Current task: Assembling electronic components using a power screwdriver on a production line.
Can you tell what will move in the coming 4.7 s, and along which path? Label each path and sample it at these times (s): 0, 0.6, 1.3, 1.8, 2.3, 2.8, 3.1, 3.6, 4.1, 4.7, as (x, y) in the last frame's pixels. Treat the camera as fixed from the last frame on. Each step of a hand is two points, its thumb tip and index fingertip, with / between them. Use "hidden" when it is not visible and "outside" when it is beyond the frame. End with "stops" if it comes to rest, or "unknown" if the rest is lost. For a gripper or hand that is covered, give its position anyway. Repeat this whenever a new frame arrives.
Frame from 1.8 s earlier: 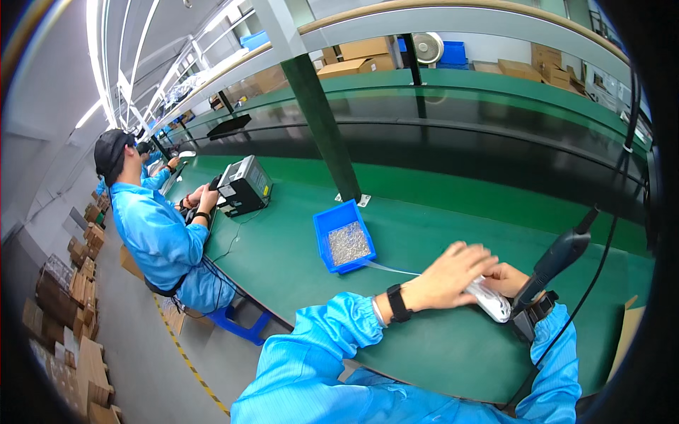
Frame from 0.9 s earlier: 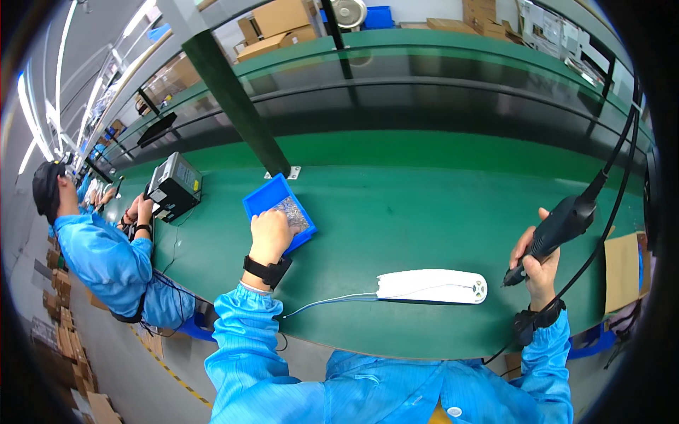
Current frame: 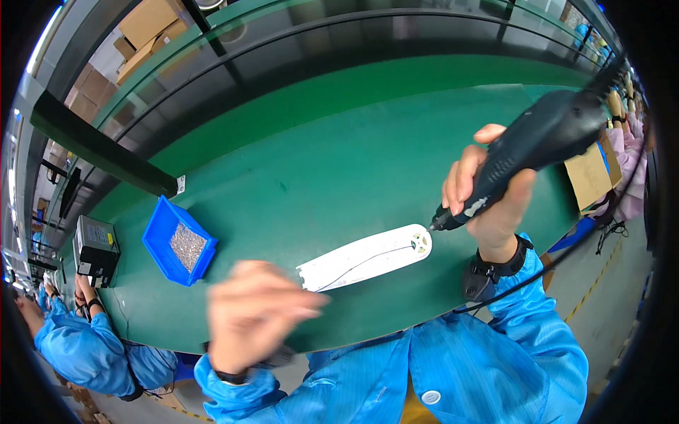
white curved plastic housing with wires: (365, 258) (365, 258) (365, 258) (365, 258) (365, 258) (365, 258) (382, 253) (386, 252) (393, 248) (393, 248)
black corded power screwdriver: (520, 148) (524, 190) (523, 188) (501, 147) (495, 146) (489, 146) (486, 144) (487, 147) (526, 170) (514, 184)
left hand: (302, 301)/(308, 298) (394, 262)/(400, 228) (197, 215)/(184, 192) (189, 244)/(186, 243) (171, 242)/(170, 245) (359, 250)/(353, 246) (378, 253)/(373, 246) (380, 256)/(375, 252) (383, 251)/(381, 245) (390, 274)/(386, 256)
right hand: (536, 180)/(473, 129) (558, 224)/(478, 151) (556, 237)/(485, 150) (523, 178)/(454, 125) (516, 175)/(450, 126) (495, 180)/(440, 129) (487, 179)/(436, 128) (474, 194)/(429, 146) (566, 206)/(470, 133) (530, 241)/(440, 164)

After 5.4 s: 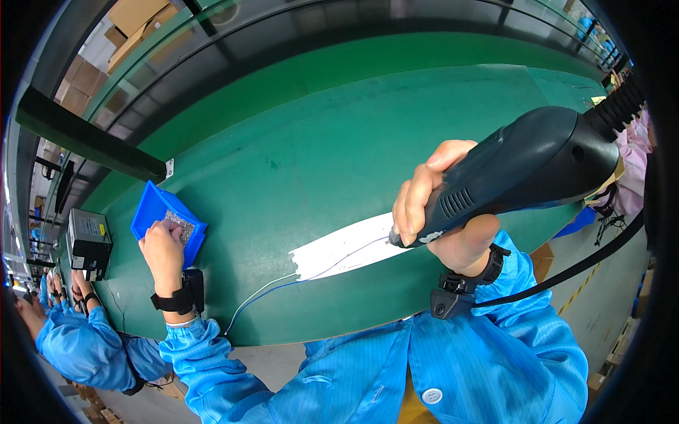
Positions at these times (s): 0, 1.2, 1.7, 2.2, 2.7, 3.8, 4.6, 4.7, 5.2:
white curved plastic housing with wires: (359, 245) (366, 242) (386, 226) (386, 226) (377, 233) (375, 231) (279, 79) (275, 69) (275, 69)
black corded power screwdriver: (505, 175) (501, 208) (526, 186) (544, 206) (534, 183) (524, 179) (488, 108) (488, 105) (458, 87)
left hand: (177, 231)/(174, 229) (362, 233)/(355, 229) (380, 248)/(381, 245) (397, 268)/(402, 237) (383, 266)/(375, 207) (384, 263)/(374, 207) (280, 92)/(259, 54) (271, 61)/(253, 22) unknown
right hand: (504, 231)/(427, 149) (462, 282)/(411, 197) (546, 243)/(458, 147) (555, 272)/(481, 179) (543, 231)/(477, 156) (511, 234)/(459, 158) (468, 140)/(458, 99) (479, 141)/(467, 86) (479, 92)/(467, 90)

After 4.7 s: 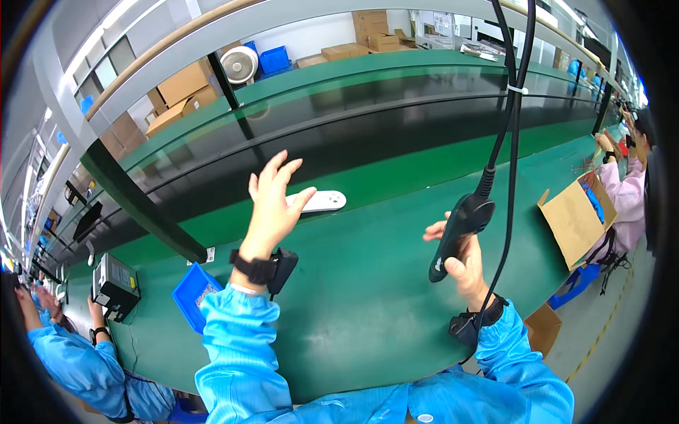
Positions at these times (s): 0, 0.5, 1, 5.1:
black corded power screwdriver: (462, 231) (414, 228) stops
left hand: (308, 195)/(297, 161) outside outside/(242, 414) unknown
right hand: (448, 262)/(448, 217) (464, 213)/(455, 211) (434, 206)/(433, 207) (597, 334)/(623, 263)

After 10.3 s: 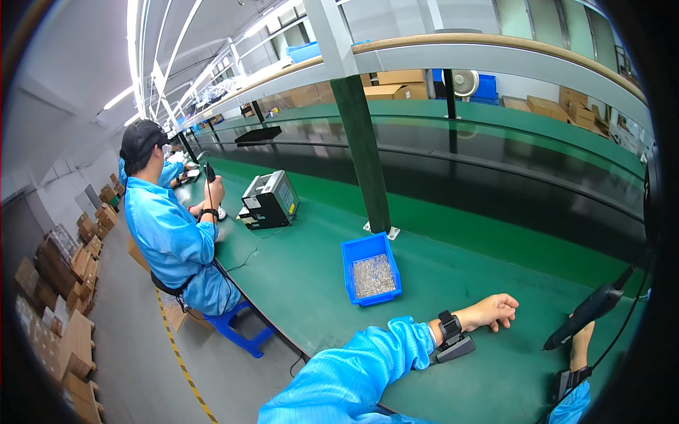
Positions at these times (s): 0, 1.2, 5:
right hand: (579, 316)/(580, 310) (572, 331)/(572, 329) (570, 333)/(570, 331)

